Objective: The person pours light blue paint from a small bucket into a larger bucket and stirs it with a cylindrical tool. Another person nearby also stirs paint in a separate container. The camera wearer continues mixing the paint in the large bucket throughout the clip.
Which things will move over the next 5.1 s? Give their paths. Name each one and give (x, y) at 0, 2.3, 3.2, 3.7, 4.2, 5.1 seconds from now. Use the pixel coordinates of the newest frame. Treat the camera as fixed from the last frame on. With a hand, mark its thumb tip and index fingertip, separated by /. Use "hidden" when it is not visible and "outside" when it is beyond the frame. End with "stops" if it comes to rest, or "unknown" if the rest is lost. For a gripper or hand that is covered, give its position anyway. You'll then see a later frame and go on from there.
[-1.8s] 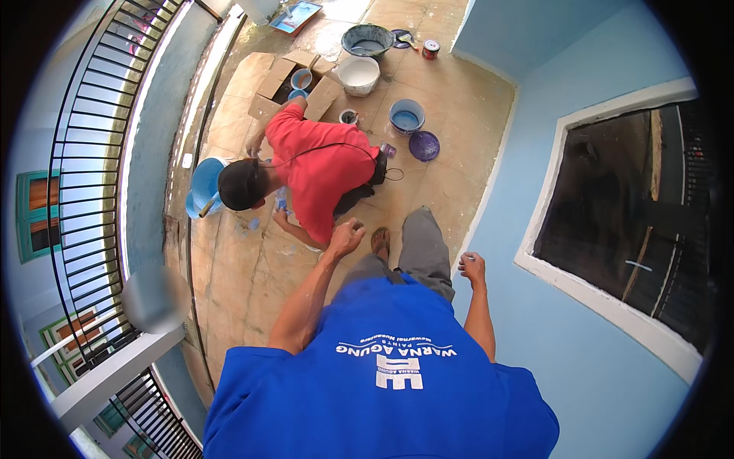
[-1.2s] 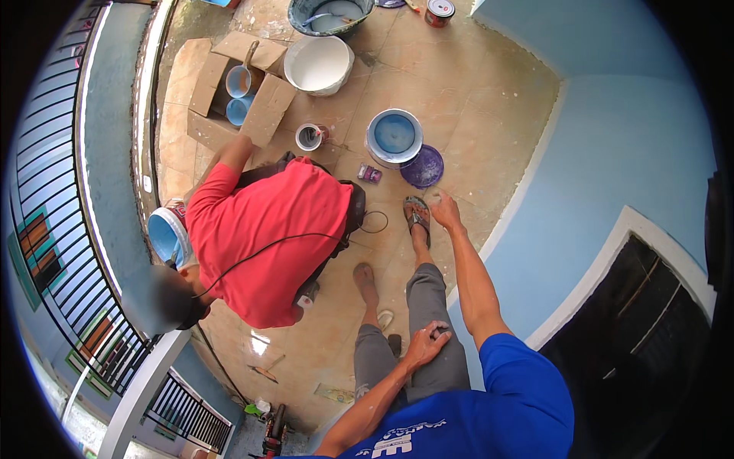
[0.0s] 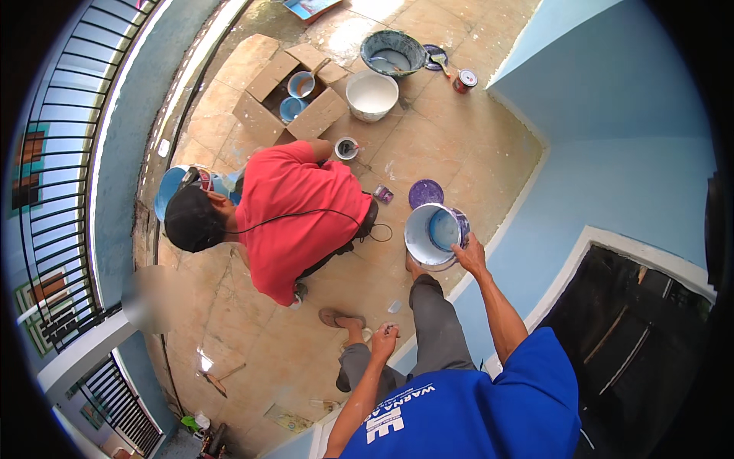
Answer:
white paint pail with purple label: (436, 235) (134, 287) (153, 307) (146, 283) (169, 261) (189, 238)
small pail coated in light blue paint: hidden (170, 204) (170, 204) (170, 204) (170, 204) (168, 186)
left hand: (395, 327)/(396, 326) (114, 276)/(116, 277) (123, 276)/(126, 276) (121, 256)/(125, 256) (138, 241)/(141, 237) (162, 190)/(163, 186)
right hand: (452, 246)/(464, 240) (153, 298)/(160, 301) (168, 318)/(174, 322) (160, 299)/(165, 303) (181, 276)/(186, 278) (211, 248)/(215, 245)

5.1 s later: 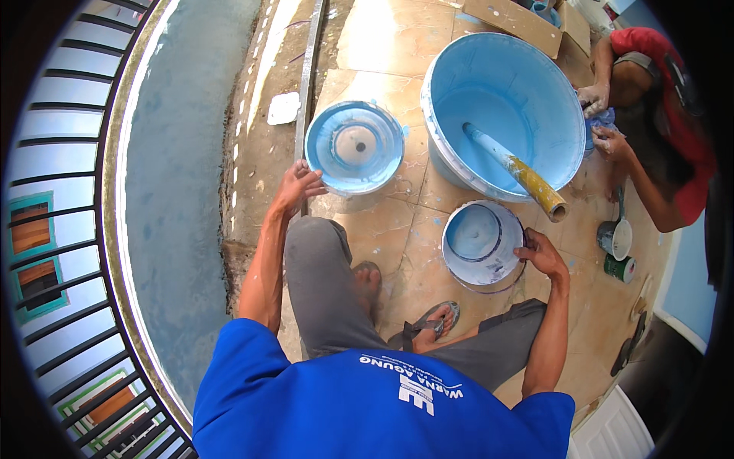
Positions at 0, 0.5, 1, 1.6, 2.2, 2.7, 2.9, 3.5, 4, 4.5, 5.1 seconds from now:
white paint pail with purple label: (483, 243) (474, 242) (467, 242) (473, 234) (471, 234) (464, 227) (487, 247) (538, 255) (565, 268) stops
small pail coated in light blue paint: (354, 147) (330, 99) (341, 107) (335, 103) stops
bamboo stirring stick: (514, 170) (514, 170) (514, 170) (514, 170) (514, 170) (514, 170) (514, 170) (514, 170) (514, 170) (506, 116) (540, 116)
left hand: (320, 171)/(317, 166) (311, 133)/(304, 128) (321, 138)/(316, 135) (319, 129)/(321, 128) (318, 118)/(304, 119) (427, 92)/(406, 81) (421, 91)/(403, 82) (412, 89)/(398, 83) (409, 103)/(402, 97) (430, 114)/(402, 97) (438, 78)/(432, 71)
right hand: (515, 251)/(517, 243) (505, 251)/(509, 246) (501, 247)/(503, 239) (505, 236)/(505, 231) (541, 231)/(551, 217) (494, 239)/(503, 229) (520, 252)/(523, 237) (564, 257)/(567, 247) (564, 233)/(595, 204) (500, 94)/(514, 99) (551, 77)/(554, 84)

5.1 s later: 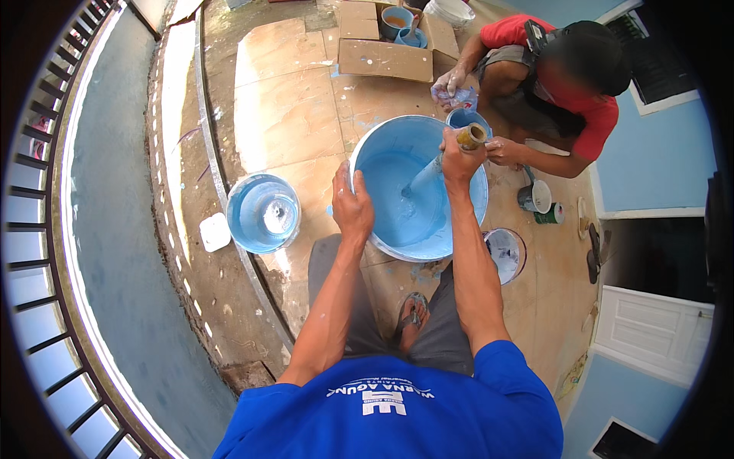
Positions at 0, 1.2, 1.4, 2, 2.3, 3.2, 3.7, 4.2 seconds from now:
bamboo stirring stick: (445, 162) (429, 163) (426, 197) (389, 177) (387, 159) (430, 169) (430, 208) (424, 166)
left hand: (356, 173)/(346, 163) (347, 170)/(341, 166) (349, 173)/(342, 168) (344, 171)/(340, 165) (337, 171)/(334, 166) (348, 171)/(342, 166) (355, 171)/(347, 167) (354, 170)/(346, 167)
right hand: (446, 129)/(451, 135) (409, 159)/(420, 163) (407, 194)/(420, 196) (372, 187)/(383, 182) (382, 159)/(394, 160) (430, 141)/(438, 149) (422, 192)/(437, 194) (409, 153)/(420, 159)

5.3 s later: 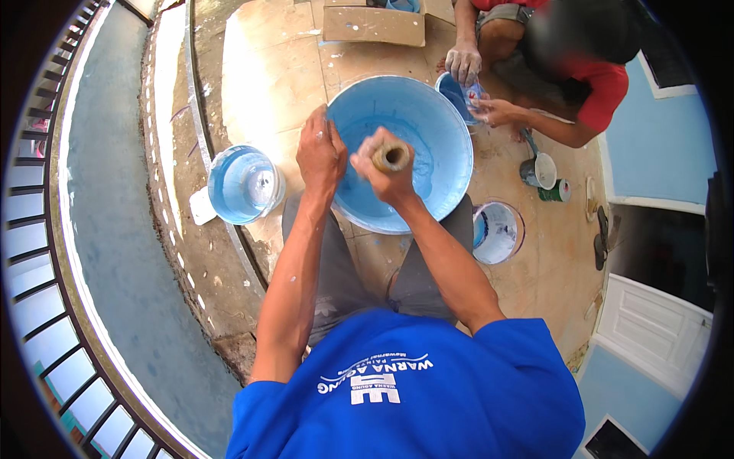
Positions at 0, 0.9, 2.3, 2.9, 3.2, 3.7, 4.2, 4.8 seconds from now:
bamboo stirring stick: (390, 157) (373, 135) (424, 130) (423, 143) (370, 136) (423, 137) (393, 176) (372, 148)
left hand: (332, 121)/(324, 105) (324, 123)/(319, 114) (325, 124)/(322, 116) (323, 124)/(320, 116) stops
right hand: (357, 154)/(375, 159) (350, 125)/(368, 131) (408, 117)/(420, 121) (404, 123)/(417, 128) (342, 128)/(355, 132) (405, 118)/(416, 122) (362, 169)/(375, 172) (344, 142)/(358, 145)

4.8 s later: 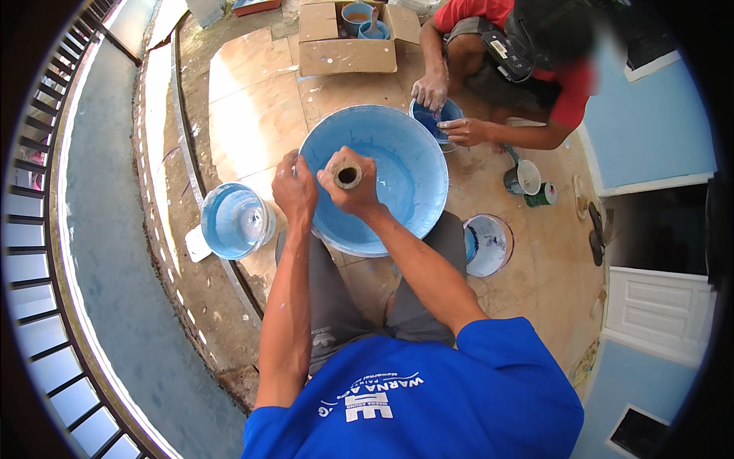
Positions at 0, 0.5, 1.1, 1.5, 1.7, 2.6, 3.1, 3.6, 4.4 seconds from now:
bamboo stirring stick: (349, 177) (387, 143) (397, 157) (368, 194) (398, 161) (370, 151) (368, 181) (374, 135) (364, 147)
right hand: (323, 174)/(336, 176) (365, 134)/(376, 138) (380, 138)/(391, 142) (345, 186)/(358, 188) (383, 145)/(395, 148) (351, 132)/(360, 132) (334, 180)/(346, 182) (347, 128)/(360, 132) (343, 141)/(355, 148)

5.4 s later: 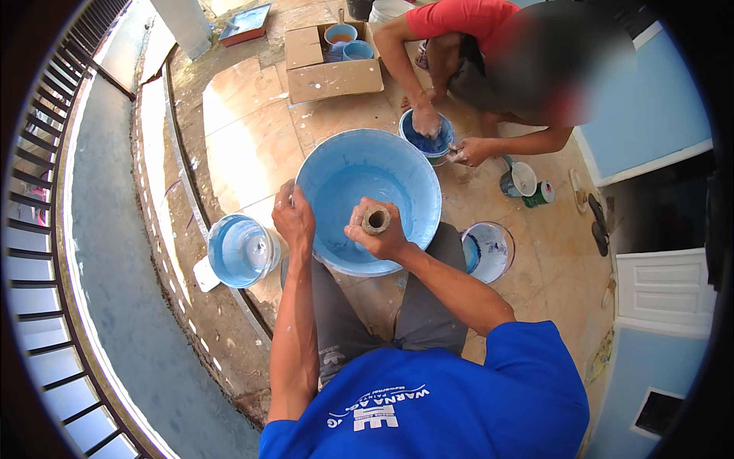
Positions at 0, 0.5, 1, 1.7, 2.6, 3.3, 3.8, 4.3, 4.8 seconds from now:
bamboo stirring stick: (374, 220) (340, 167) (393, 203) (377, 216) (397, 173) (391, 190) (337, 224) (351, 161) (359, 223)
right hand: (347, 224)/(360, 226) (322, 167)/(336, 168) (367, 205)/(380, 207) (352, 220)/(367, 218) (372, 165)/(384, 166) (367, 191)/(381, 192) (317, 227)/(331, 224) (339, 161)/(350, 160) (338, 218)/(354, 218)

